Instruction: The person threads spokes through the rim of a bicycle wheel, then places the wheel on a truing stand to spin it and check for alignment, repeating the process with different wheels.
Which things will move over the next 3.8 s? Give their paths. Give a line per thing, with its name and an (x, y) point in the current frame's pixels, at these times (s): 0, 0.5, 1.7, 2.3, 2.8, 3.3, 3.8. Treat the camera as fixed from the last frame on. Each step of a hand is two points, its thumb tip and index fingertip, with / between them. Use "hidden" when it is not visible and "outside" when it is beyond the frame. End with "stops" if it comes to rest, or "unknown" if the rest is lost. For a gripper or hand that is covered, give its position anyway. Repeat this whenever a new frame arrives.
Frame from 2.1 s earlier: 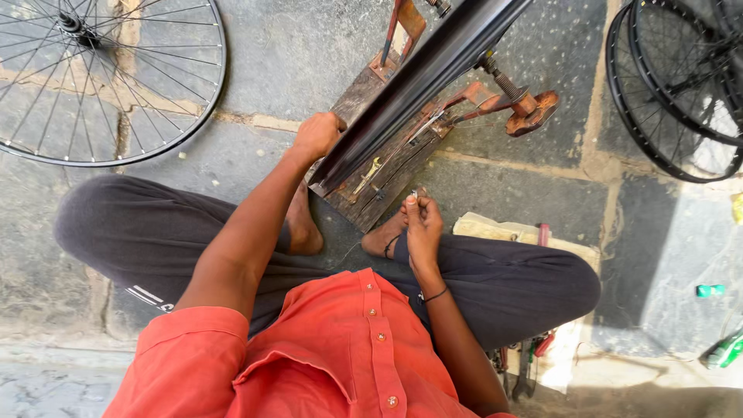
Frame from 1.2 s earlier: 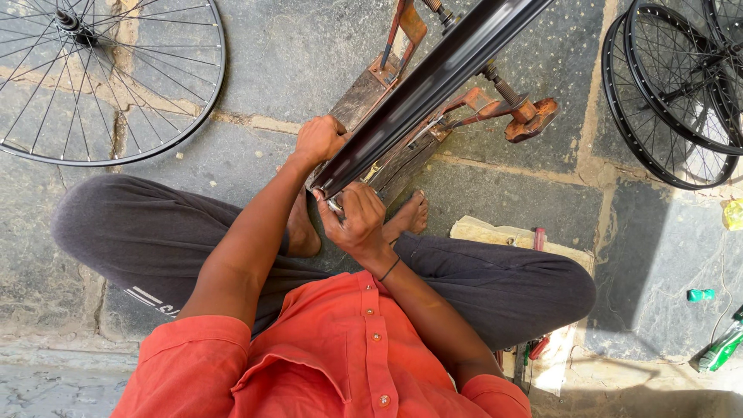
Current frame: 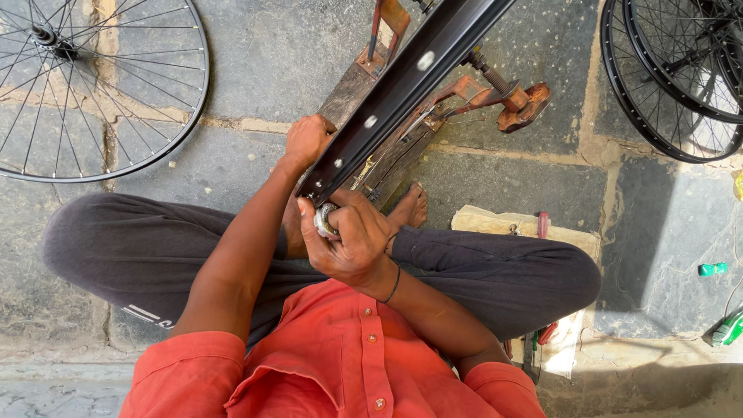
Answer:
black spoked bicycle wheel: (420, 67) (413, 72) (453, 70) (485, 90) (502, 88) (486, 95) (492, 92)
round metal spoke wrench: (326, 219) (333, 200) hidden (395, 160) (404, 166) (407, 164) (414, 162)
left hand: (345, 134)/(334, 132) (341, 131)/(334, 132) (345, 187)/(339, 162) (372, 149)/(365, 151) (385, 183)/(373, 140) (369, 162)/(359, 153) (381, 151)/(371, 138)
right hand: (298, 204)/(332, 225) (323, 196)/(335, 193) (352, 175)/(363, 159) (387, 179)/(400, 144) (397, 183)/(418, 161) (403, 191)/(398, 130) (398, 150)/(430, 150)

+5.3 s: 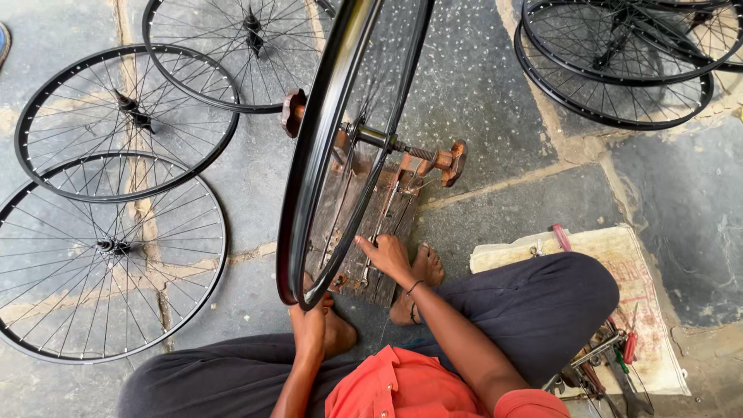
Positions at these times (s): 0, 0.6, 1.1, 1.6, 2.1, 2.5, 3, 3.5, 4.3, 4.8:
black spoked bicycle wheel: (358, 137) (353, 130) (353, 131) (349, 131) (333, 145) (336, 139) (334, 140) (330, 146) (338, 142) (332, 140)
left hand: (320, 293)/(326, 294) (329, 289)/(325, 283) (329, 284)/(318, 271) (306, 297)/(289, 292) (307, 279)/(273, 262) (325, 284)/(303, 269) (317, 283)/(305, 275) (299, 299)/(261, 284) (319, 289)/(301, 273) (288, 305)/(270, 292)
right hand: (357, 240)/(384, 256) (356, 238)/(382, 254) (354, 237)/(380, 252) (353, 234)/(380, 249) (354, 230)/(381, 245) (353, 230)/(380, 245) (353, 230)/(380, 244) (352, 231)/(380, 245) (352, 231)/(379, 245) (356, 229)/(382, 235)

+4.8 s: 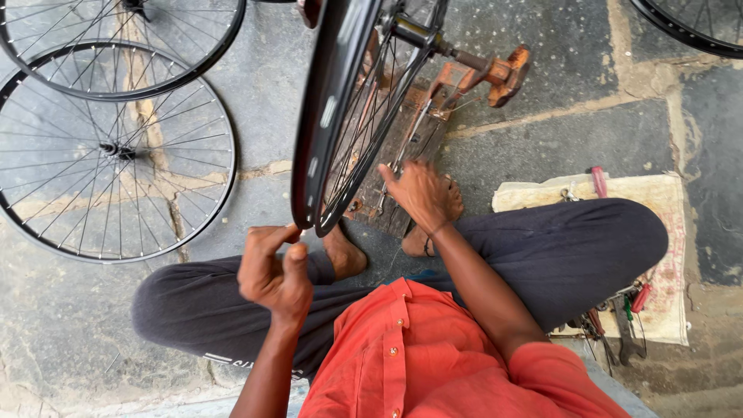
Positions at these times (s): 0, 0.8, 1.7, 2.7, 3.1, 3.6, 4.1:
black spoked bicycle wheel: (374, 52) (397, 57) (399, 56) (385, 51) (401, 48) stops
round metal spoke wrench: hidden (323, 183) (321, 172) (305, 172) (360, 149) (323, 143) (328, 153)
left hand: (313, 243)/(294, 227) (304, 205)/(299, 185) (298, 195)/(288, 170) (286, 186)/(268, 168) (293, 179)/(275, 157) (286, 158)/(277, 134) (299, 165)/(282, 132)
right hand: (383, 167)/(409, 175) (326, 216)/(299, 166) (333, 193)/(321, 155) (309, 168)/(309, 148) (343, 176)/(362, 147) (313, 182)/(336, 104) (310, 184)/(344, 143)

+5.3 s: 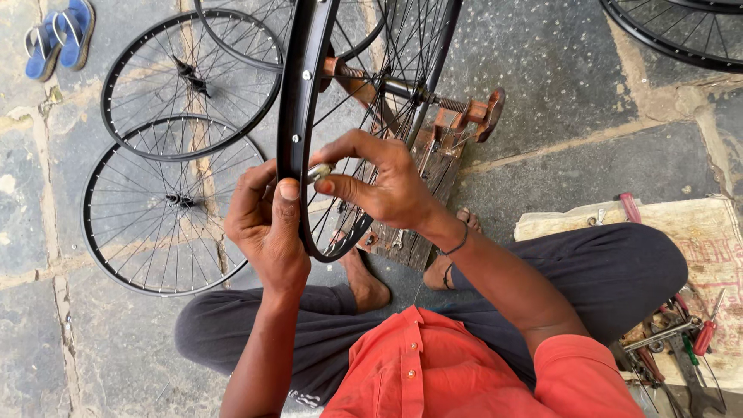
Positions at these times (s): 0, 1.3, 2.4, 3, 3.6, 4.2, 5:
black spoked bicycle wheel: (369, 91) (359, 83) (432, 78) (434, 79) (407, 116) (390, 126) (368, 119)
round metal spoke wrench: (318, 173) (380, 92) (434, 218) (409, 209) (403, 204) (397, 201) (400, 199)
left hand: (288, 181)/(286, 166) (290, 159)/(267, 124) (377, 179)/(359, 197) (377, 178)/(360, 199) (320, 226)/(328, 227) (366, 238)/(348, 223) (341, 240)/(332, 237)
right hand: (322, 193)/(321, 163) (378, 121)/(382, 106) (431, 218)/(434, 223) (406, 218)/(413, 209) (395, 208)/(394, 199) stops

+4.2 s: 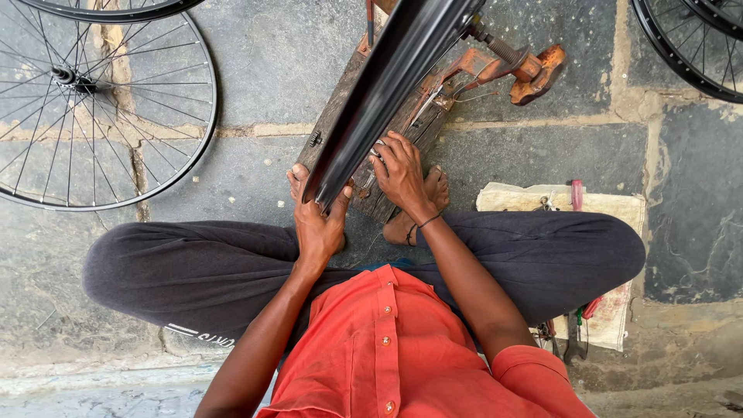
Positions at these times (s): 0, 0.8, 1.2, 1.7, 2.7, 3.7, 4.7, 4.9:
black spoked bicycle wheel: (401, 64) (395, 53) (406, 60) (389, 56) (398, 49) (462, 14) (486, 15) (487, 27)
round metal spoke wrench: (376, 150) (379, 149) (379, 148) (377, 147) (359, 171) (357, 137) (382, 136) (406, 114)
left hand: (348, 191)/(327, 169) (336, 196)/(322, 190) (351, 190)/(313, 160) (348, 196)/(331, 180) (311, 200)/(312, 188) (329, 134)/(322, 129) (351, 138)/(336, 121) (342, 125)/(326, 131)
right hand: (373, 158)/(376, 146) (375, 158)/(378, 147) (375, 158)/(378, 148) (373, 157)/(376, 146) (360, 189)/(364, 169) (353, 148)/(381, 128) (380, 136)/(408, 111) (411, 115)/(421, 74)

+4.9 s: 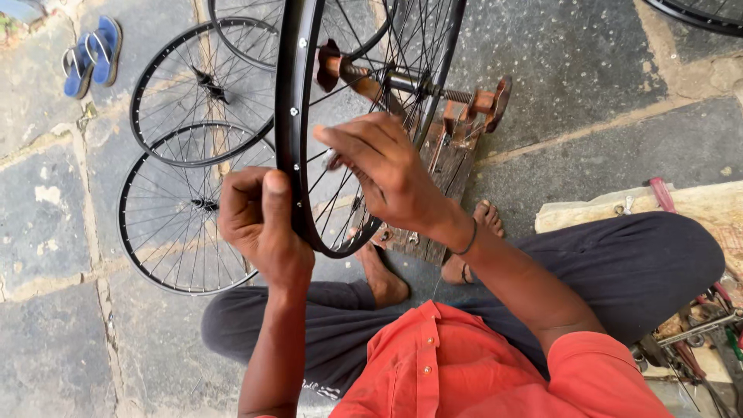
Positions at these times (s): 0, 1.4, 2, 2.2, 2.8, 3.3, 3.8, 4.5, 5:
round metal spoke wrench: (334, 160) (326, 168) (323, 184) (327, 185) (329, 171) (326, 180) (327, 183) (339, 142) (441, 101)
left hand: (276, 179)/(279, 185) (293, 179)/(289, 158) (295, 190)/(295, 169) (301, 190)/(311, 182) (300, 187)/(298, 180) (299, 185)/(307, 183) (298, 185)/(309, 205) (310, 141)/(306, 136) (288, 203)/(299, 189)
right hand: (347, 160)/(327, 132) (320, 196)/(336, 174) (320, 204)/(327, 172) (330, 163)/(322, 153) (335, 176)/(331, 161) (322, 199)/(324, 161) (310, 166)/(320, 173) (325, 157)/(322, 126) (444, 118)/(445, 113)

